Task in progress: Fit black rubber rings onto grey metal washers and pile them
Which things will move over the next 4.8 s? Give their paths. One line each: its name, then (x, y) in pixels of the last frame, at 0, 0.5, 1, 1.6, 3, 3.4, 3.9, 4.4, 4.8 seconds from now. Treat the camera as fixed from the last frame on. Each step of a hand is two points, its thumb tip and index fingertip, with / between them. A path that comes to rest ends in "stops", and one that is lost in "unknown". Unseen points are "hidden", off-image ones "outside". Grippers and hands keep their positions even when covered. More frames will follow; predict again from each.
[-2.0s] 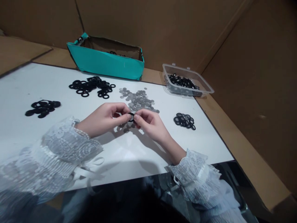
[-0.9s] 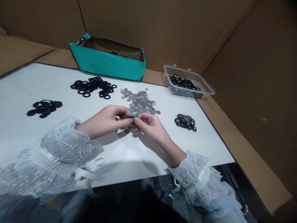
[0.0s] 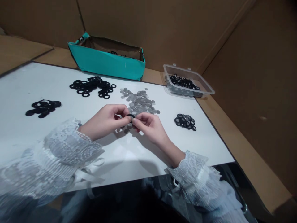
black rubber ring: (130, 118) (130, 116) (131, 116) (133, 117) (135, 116) (135, 121) (136, 120) (135, 124) (135, 124)
left hand: (133, 120)/(127, 121) (133, 116)/(127, 120) (134, 117)/(130, 121) (134, 119)/(129, 124) (131, 118)/(128, 123) (129, 123)/(126, 132) (129, 119)/(130, 123) (137, 120)/(136, 126) (140, 119)/(134, 128)
right hand: (128, 120)/(134, 124) (131, 117)/(135, 121) (131, 118)/(135, 119) (134, 120)/(137, 121) (137, 118)/(143, 121) (139, 122)/(141, 126) (138, 122)/(142, 123) (137, 125)/(141, 126) (135, 126)/(142, 127)

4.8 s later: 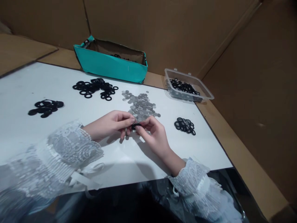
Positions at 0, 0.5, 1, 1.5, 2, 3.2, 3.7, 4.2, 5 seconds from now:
black rubber ring: (135, 126) (134, 124) (142, 115) (128, 107) (48, 97) hidden hidden hidden hidden
black rubber ring: (88, 95) (88, 95) (88, 95) (88, 95) (88, 95) hidden (118, 105) (129, 110) (133, 113)
left hand: (140, 121)/(135, 130) (136, 116)/(132, 125) (125, 112)/(124, 115) (130, 107)/(129, 109) (50, 96)/(48, 96) (90, 97)/(89, 99) (122, 106)/(123, 102) (131, 111)/(131, 110) (136, 117)/(132, 119)
right hand: (136, 128)/(142, 129) (134, 126)/(139, 122) (143, 116)/(146, 115) (131, 107)/(127, 104) (126, 120)/(123, 121) (129, 118)/(127, 120) (135, 112)/(137, 113) (129, 114)/(134, 110) (129, 114)/(137, 117)

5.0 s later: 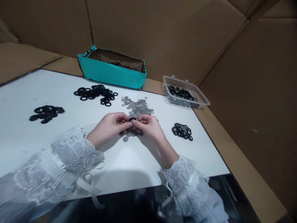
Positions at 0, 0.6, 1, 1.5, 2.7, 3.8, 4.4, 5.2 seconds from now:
left hand: (134, 124)/(131, 125) (127, 116)/(126, 120) (130, 118)/(129, 122) (132, 120)/(130, 125) (133, 125)/(132, 130) (133, 122)/(133, 122) (133, 124)/(130, 125) (132, 122)/(132, 121)
right hand: (128, 121)/(136, 124) (128, 120)/(132, 125) (129, 121)/(132, 125) (131, 122)/(134, 125) (132, 126)/(135, 129) (130, 125)/(133, 126) (130, 127)/(130, 129) (129, 125)/(133, 125)

